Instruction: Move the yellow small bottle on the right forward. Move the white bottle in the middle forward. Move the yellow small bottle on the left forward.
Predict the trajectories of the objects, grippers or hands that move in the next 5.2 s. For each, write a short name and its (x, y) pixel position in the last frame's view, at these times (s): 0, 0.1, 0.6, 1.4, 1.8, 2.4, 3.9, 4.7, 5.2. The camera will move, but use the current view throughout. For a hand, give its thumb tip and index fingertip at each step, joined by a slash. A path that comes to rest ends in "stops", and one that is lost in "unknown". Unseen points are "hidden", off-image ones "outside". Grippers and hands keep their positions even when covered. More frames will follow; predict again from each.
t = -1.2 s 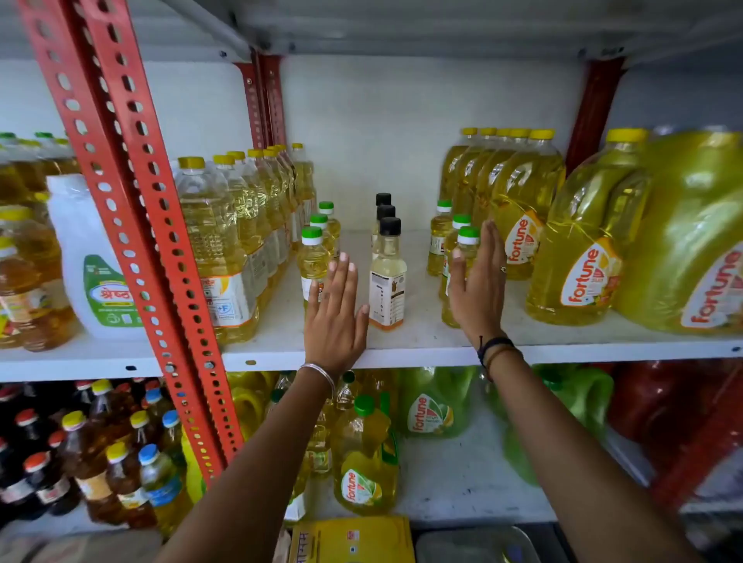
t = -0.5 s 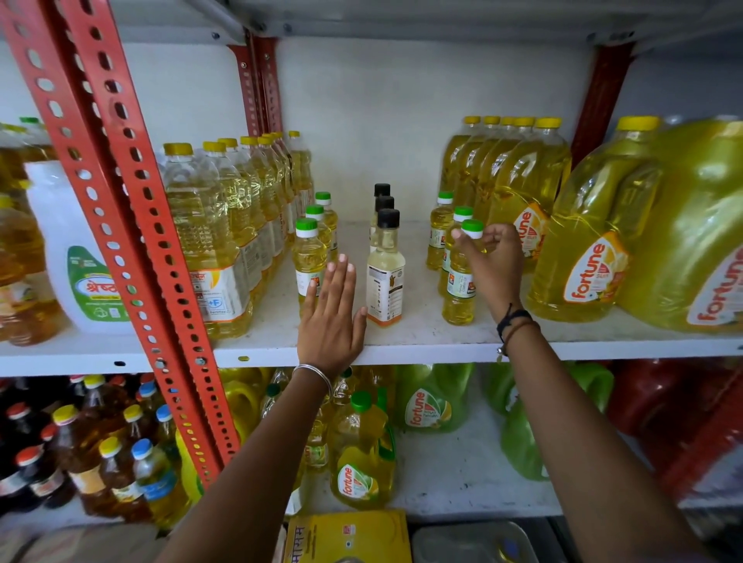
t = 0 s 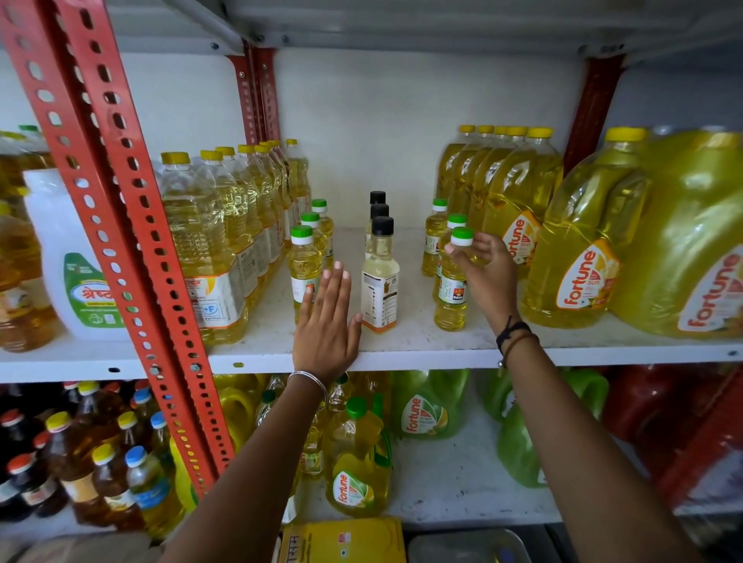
small yellow oil bottle with green cap: (454, 282) (454, 281) (466, 292) stops
white bottle with black cap: (380, 277) (380, 277) (380, 277) (380, 277) (380, 277) (380, 280) (385, 292) stops
left hand: (357, 310)/(341, 269) (357, 311)/(341, 270) (359, 311)/(343, 272) (331, 297)/(317, 257) (325, 303)/(314, 261) (326, 303)/(315, 263) (327, 304)/(316, 264) (212, 264)/(191, 217) (211, 265)/(191, 219)
right hand: (449, 246)/(468, 234) (445, 252)/(465, 241) (458, 259)/(469, 253) (460, 247)/(479, 234) (388, 246)/(395, 227) (367, 244)/(387, 233) (375, 262)/(388, 252) (330, 240)/(353, 226) (291, 249)/(304, 240)

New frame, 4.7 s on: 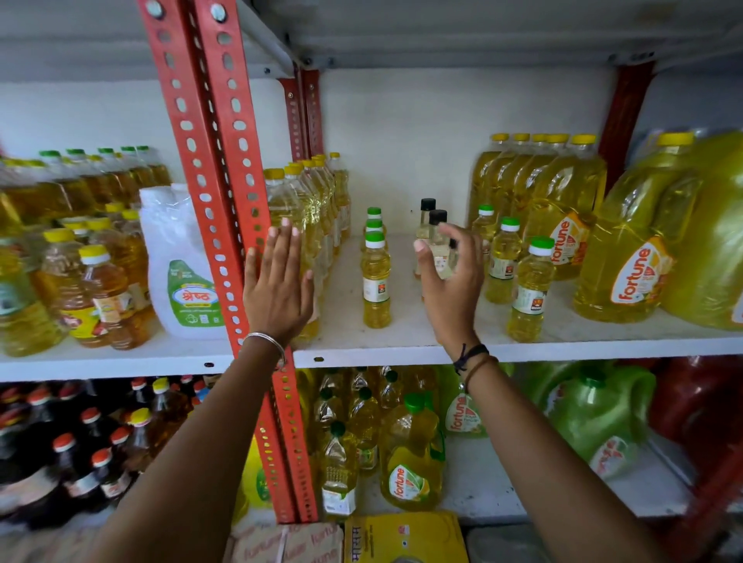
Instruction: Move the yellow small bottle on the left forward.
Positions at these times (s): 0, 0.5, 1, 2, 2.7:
small yellow oil bottle with green cap: (376, 282) (372, 282) (369, 283) (373, 290) (370, 296)
right hand: (420, 242)/(438, 228) (366, 252)/(375, 244) (359, 251)/(371, 247) (363, 255)/(373, 253) (361, 259)/(370, 256)

